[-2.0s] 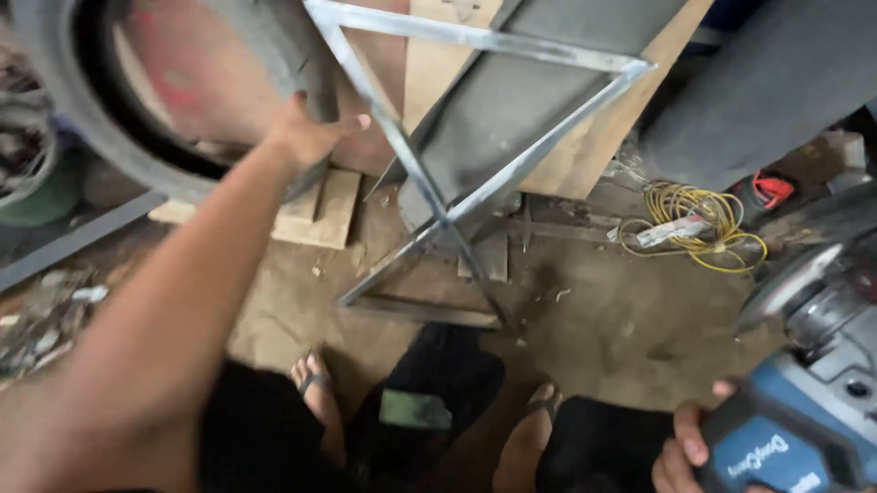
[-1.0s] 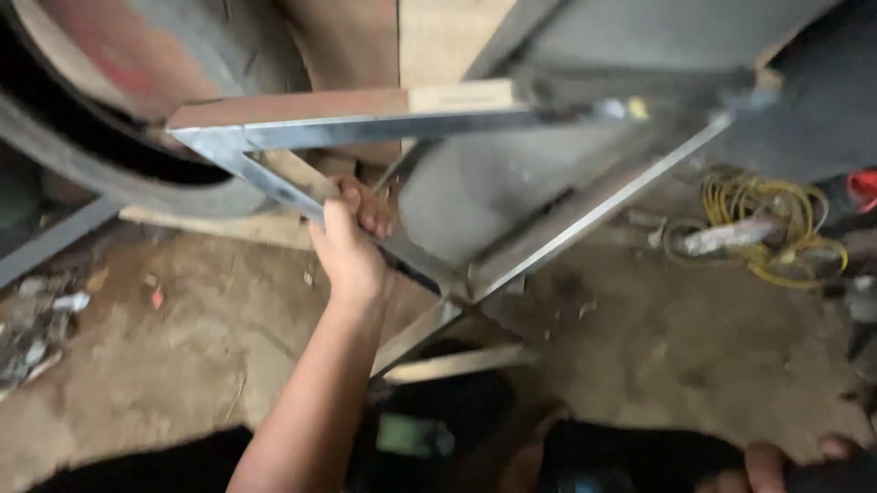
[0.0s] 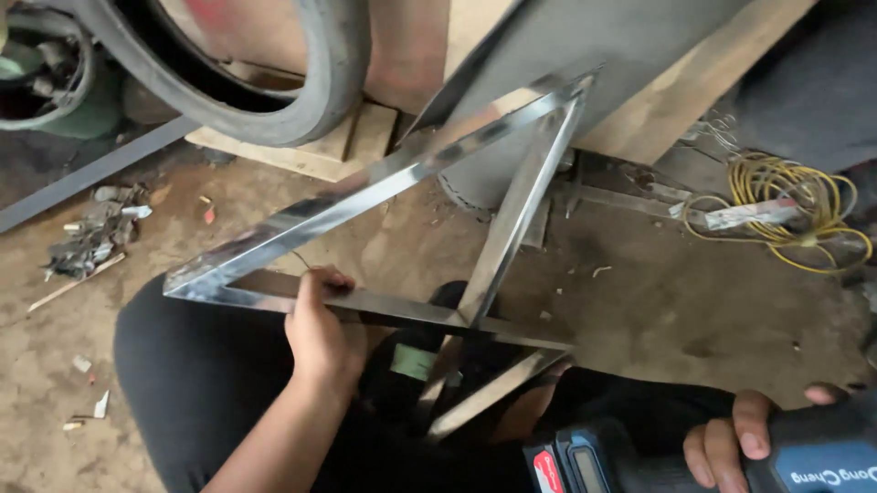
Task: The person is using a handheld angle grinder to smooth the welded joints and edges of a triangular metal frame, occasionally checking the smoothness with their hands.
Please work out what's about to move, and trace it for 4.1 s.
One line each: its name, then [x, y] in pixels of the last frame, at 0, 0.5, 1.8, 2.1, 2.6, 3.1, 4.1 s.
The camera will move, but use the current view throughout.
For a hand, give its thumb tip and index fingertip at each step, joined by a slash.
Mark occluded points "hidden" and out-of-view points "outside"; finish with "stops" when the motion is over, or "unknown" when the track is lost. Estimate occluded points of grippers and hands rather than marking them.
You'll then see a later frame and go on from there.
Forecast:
triangular steel tube frame: [473, 308] [487, 223] [417, 211] [440, 224] [437, 232] stops
blue and grey cordless angle grinder: [795, 459] [771, 454] [576, 372] [563, 379] [553, 372] [546, 358] [527, 369]
left hand: [318, 273]/[330, 274] [355, 326]/[360, 306] [184, 337]/[237, 257] [230, 371]/[224, 319] [486, 487]/[490, 399] [491, 474]/[485, 393] [482, 477]/[474, 400]
right hand: [841, 405]/[813, 390] outside/[797, 361] [497, 414]/[549, 341] [482, 415]/[547, 343] [467, 410]/[515, 349] [463, 399]/[489, 354] [452, 415]/[484, 357]

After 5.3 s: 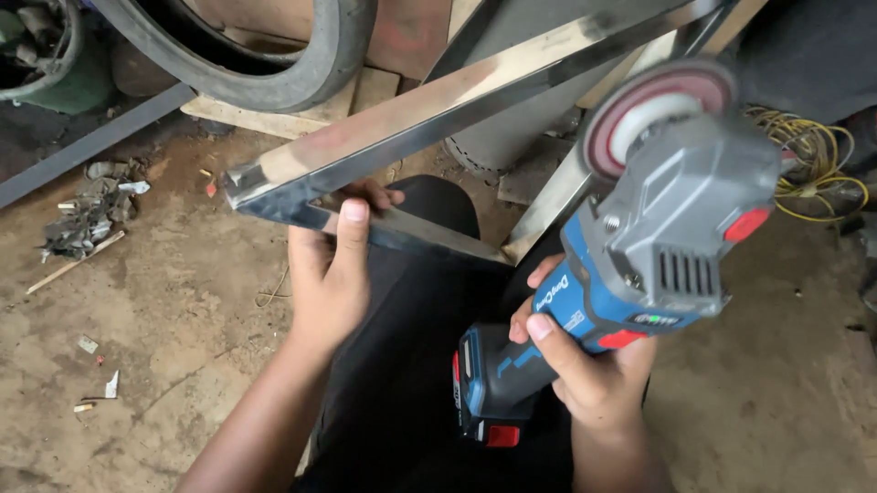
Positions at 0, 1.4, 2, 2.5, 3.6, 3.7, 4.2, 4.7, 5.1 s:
triangular steel tube frame: [459, 107] [432, 127] stops
blue and grey cordless angle grinder: [617, 281] [591, 260] [575, 254] [565, 249] [519, 271] [531, 260] [521, 282] [512, 290] [518, 284]
left hand: [340, 192]/[351, 184] [541, 410]/[529, 337] [539, 392]/[525, 342] [539, 388]/[521, 331] [527, 392]/[513, 331] [529, 389]/[510, 325] [526, 402]/[514, 342] [531, 425]/[510, 355] [530, 415]/[518, 358]
right hand: [559, 275]/[607, 198] [617, 308]/[564, 237] [586, 288]/[548, 240] [572, 286]/[543, 235] [519, 309]/[511, 261] [529, 300]/[516, 253] [517, 320]/[505, 270] [517, 333]/[503, 288] [515, 326]/[502, 278]

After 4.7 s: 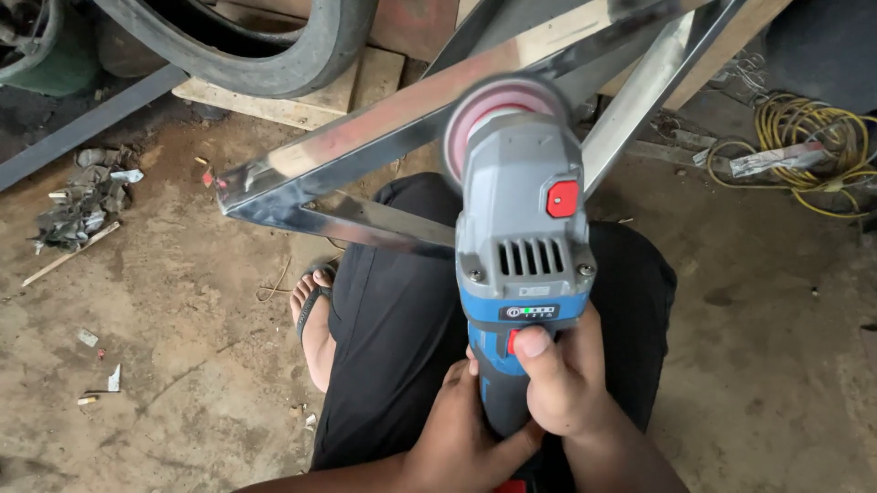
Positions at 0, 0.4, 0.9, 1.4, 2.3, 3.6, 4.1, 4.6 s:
blue and grey cordless angle grinder: [521, 288] [527, 281] [561, 264] [554, 250] [544, 249] [495, 273] [465, 288] [478, 279]
left hand: [536, 427]/[516, 354] [536, 418]/[524, 358] [543, 409]/[526, 342] [544, 400]/[524, 340] [549, 395]/[527, 338] [528, 401]/[514, 344] [525, 400]/[514, 347] [521, 393]/[507, 340]
right hand: [526, 335]/[512, 286] [524, 328]/[511, 275] [554, 301]/[538, 252] [553, 289]/[525, 246] [540, 296]/[525, 250] [470, 343]/[484, 273] [439, 358]/[460, 266] [441, 346]/[460, 269]

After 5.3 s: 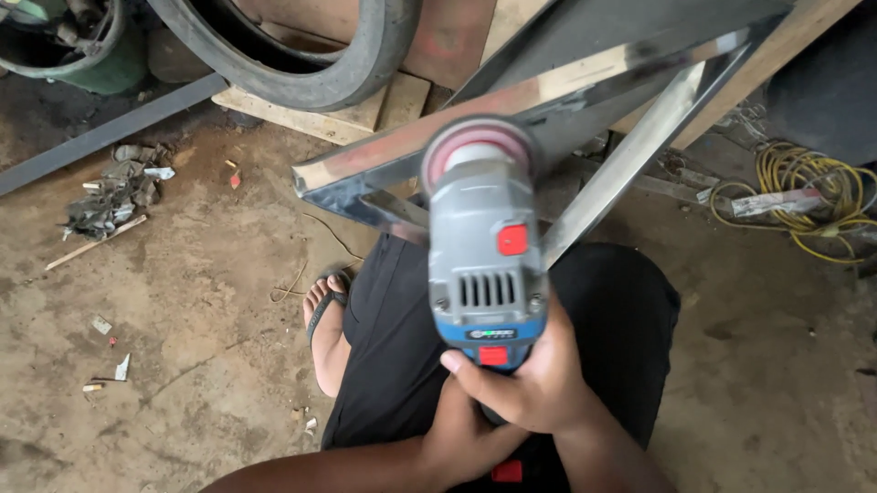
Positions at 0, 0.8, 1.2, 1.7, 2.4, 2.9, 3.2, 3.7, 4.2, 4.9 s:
blue and grey cordless angle grinder: [486, 301] [490, 288] [514, 276] [495, 284] [483, 294] [485, 295] [435, 316] [428, 318] [491, 282] [441, 304]
left hand: [530, 411]/[527, 362] [528, 407]/[523, 353] [530, 407]/[517, 348] [527, 402]/[510, 341] [521, 399]/[510, 349] [523, 397]/[514, 349] [515, 399]/[506, 349] [506, 404]/[497, 355] [528, 395]/[518, 347] [521, 394]/[508, 342]
right hand: [460, 365]/[485, 272] [462, 354]/[486, 274] [478, 340]/[498, 276] [463, 343]/[482, 272] [454, 351]/[468, 283] [451, 350]/[473, 272] [427, 371]/[436, 278] [427, 373]/[439, 274] [465, 341]/[488, 270] [445, 355]/[451, 268]

